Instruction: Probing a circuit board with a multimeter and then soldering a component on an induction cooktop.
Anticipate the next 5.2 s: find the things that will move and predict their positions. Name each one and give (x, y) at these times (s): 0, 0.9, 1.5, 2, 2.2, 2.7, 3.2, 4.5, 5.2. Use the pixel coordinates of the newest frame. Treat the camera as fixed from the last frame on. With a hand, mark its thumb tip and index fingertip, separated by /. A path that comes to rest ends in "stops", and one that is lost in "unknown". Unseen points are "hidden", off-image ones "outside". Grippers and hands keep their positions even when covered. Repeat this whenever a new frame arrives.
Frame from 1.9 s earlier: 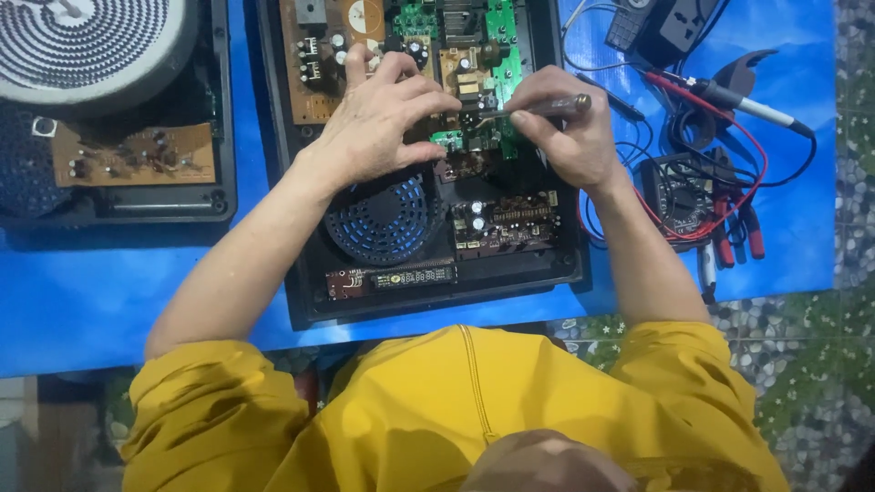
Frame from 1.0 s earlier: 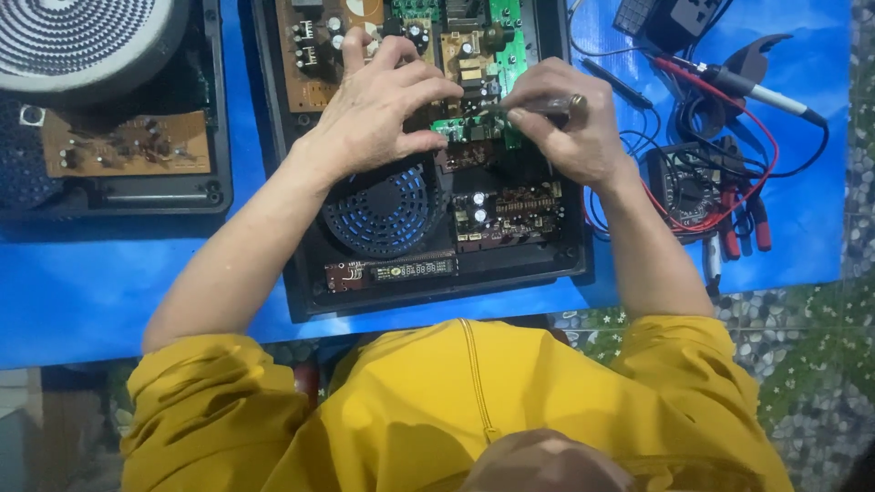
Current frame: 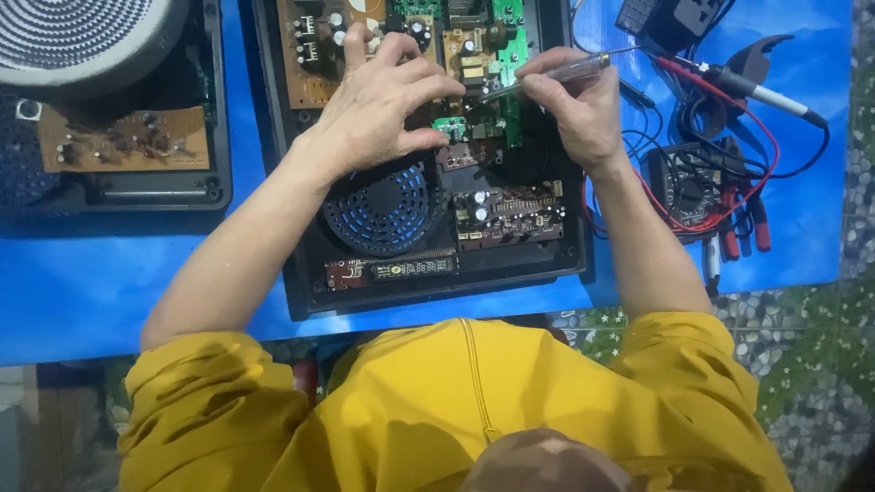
right hand: (526, 77)/(518, 75) (534, 74)/(526, 76) (525, 78)/(519, 76) (540, 68)/(534, 72) (542, 64)/(537, 70) (533, 70)/(527, 73) (527, 76)/(521, 76) (540, 66)/(535, 70) (532, 74)/(526, 75)

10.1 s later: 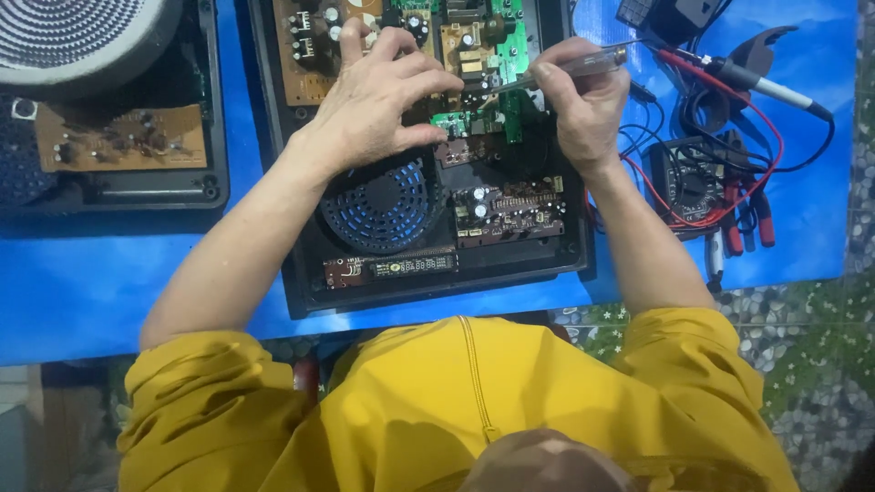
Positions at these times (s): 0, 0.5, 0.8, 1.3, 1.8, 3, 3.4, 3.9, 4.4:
right hand: (540, 64)/(534, 70) (539, 64)/(533, 71) (535, 64)/(528, 71) (536, 70)/(530, 74) (524, 78)/(520, 85) (537, 69)/(535, 69) (536, 67)/(533, 62) stops

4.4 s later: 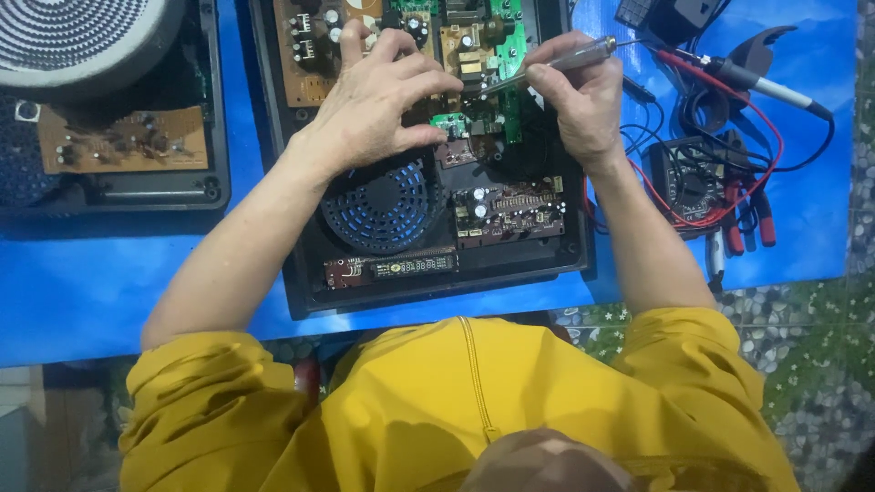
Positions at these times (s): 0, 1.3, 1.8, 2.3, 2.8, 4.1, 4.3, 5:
right hand: (531, 66)/(529, 64) (518, 82)/(514, 76) (548, 63)/(544, 61) (534, 72)/(529, 72) (535, 76)/(532, 73) (523, 80)/(521, 81) stops

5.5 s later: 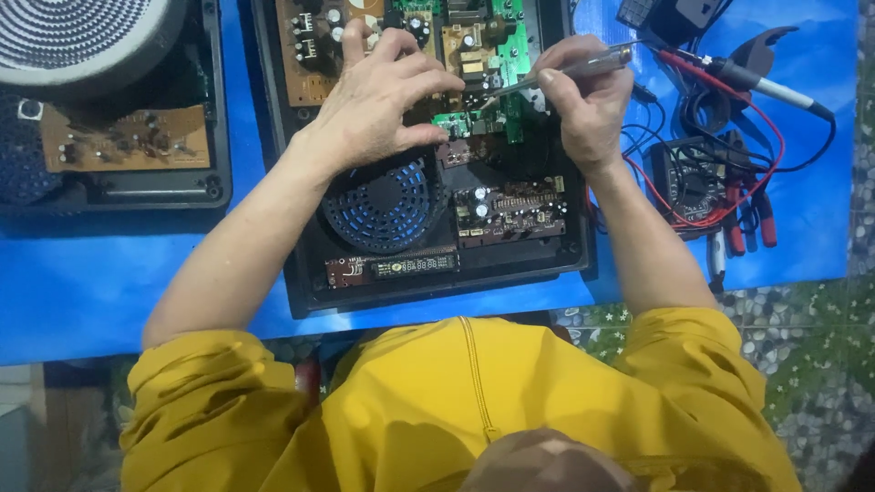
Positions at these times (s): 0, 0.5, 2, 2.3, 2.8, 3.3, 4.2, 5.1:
clear-handled tester screwdriver: (558, 75) (552, 77) (566, 64) (555, 67) (547, 83) (548, 63) (550, 61) (534, 95)
right hand: (544, 71)/(540, 71) (538, 72)/(536, 74) (556, 58)/(552, 56) (542, 62)/(540, 61) (529, 84)/(524, 81) (534, 60)/(530, 57) (535, 60)/(530, 54) (511, 97)/(508, 93)

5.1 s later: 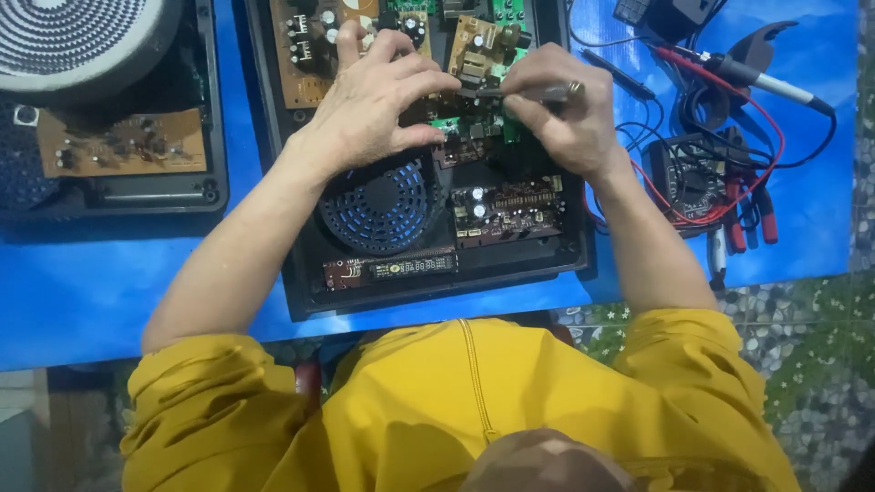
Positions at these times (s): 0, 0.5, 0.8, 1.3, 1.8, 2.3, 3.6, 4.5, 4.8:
clear-handled tester screwdriver: (530, 93) (547, 58) (538, 68) (568, 64) (567, 66) (568, 65) (566, 64) (580, 58) (564, 77)
left hand: (444, 140)/(454, 80) (444, 141)/(457, 83) (445, 142)/(452, 85) (445, 134)/(448, 72) (444, 132)/(448, 73) (443, 134)/(449, 72) (444, 142)/(445, 92) stops
right hand: (507, 96)/(504, 91) (530, 62)/(527, 54) (516, 68)/(516, 63) (556, 54)/(554, 58) (553, 54)/(550, 59) (553, 53)/(551, 59) (552, 52)/(549, 59) (564, 46)/(562, 54) (533, 71)/(530, 73)

